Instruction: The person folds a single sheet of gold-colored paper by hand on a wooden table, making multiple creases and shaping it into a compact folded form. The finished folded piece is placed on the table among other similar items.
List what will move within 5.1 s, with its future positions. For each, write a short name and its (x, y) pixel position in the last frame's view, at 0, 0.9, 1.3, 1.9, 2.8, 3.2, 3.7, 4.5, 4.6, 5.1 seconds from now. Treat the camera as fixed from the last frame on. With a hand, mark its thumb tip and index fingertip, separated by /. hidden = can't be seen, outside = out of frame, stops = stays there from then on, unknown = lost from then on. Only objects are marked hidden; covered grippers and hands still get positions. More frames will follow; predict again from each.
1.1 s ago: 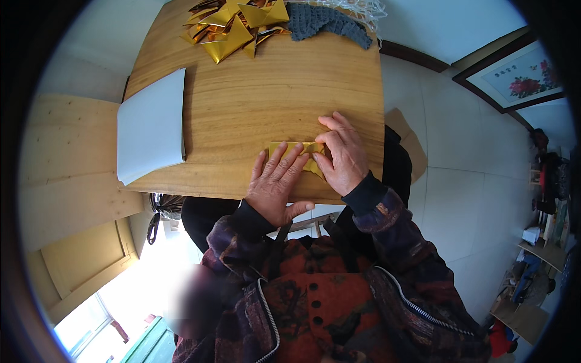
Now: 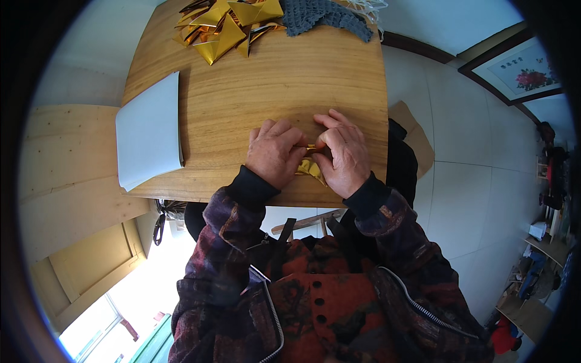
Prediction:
folded gold paper: (303, 163) (305, 164) (305, 164) (309, 165) (312, 165) (313, 164) (313, 163) (292, 152) (286, 152) (298, 152)
left hand: (302, 151)/(302, 144) (301, 147)/(300, 146) (302, 145)/(301, 145) (304, 144)/(302, 143) (305, 149)/(302, 143) (304, 147)/(301, 136) (303, 141)/(299, 131) (278, 136)/(275, 125) (266, 138)/(263, 126) (304, 176)/(292, 137)
right hand: (318, 153)/(323, 147) (317, 155)/(322, 147) (318, 154)/(322, 147) (318, 154)/(322, 148) (320, 154)/(324, 144) (318, 152)/(320, 144) (317, 151)/(320, 148) (309, 136)/(319, 135) stops

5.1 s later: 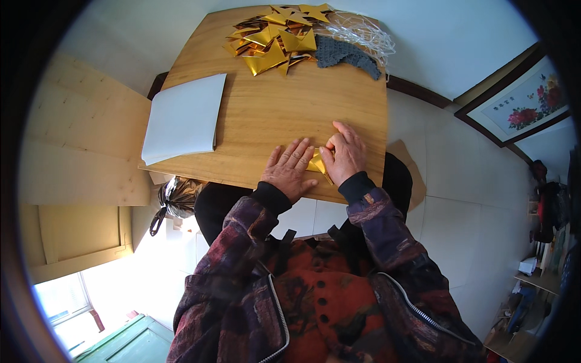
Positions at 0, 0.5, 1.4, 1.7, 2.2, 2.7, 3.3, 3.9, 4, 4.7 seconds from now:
folded gold paper: (311, 161) (314, 161) (315, 160) (317, 160) (317, 161) (317, 162) (316, 188) (326, 165) stops
left hand: (313, 182)/(309, 147) (313, 179)/(307, 145) (320, 185)/(318, 148) (321, 185)/(321, 152) (327, 201)/(322, 155) (322, 200)/(321, 154) (294, 193)/(298, 176) (316, 184)/(315, 154) (318, 189)/(318, 157) (312, 195)/(320, 162)
right hand: (324, 149)/(331, 148) (321, 149)/(328, 147) (332, 180)/(336, 155) (326, 182)/(334, 157) (326, 203)/(327, 177) (332, 208)/(336, 186) (335, 197)/(335, 189) (325, 191)/(341, 160) (320, 196)/(336, 162) (332, 198)/(347, 162)

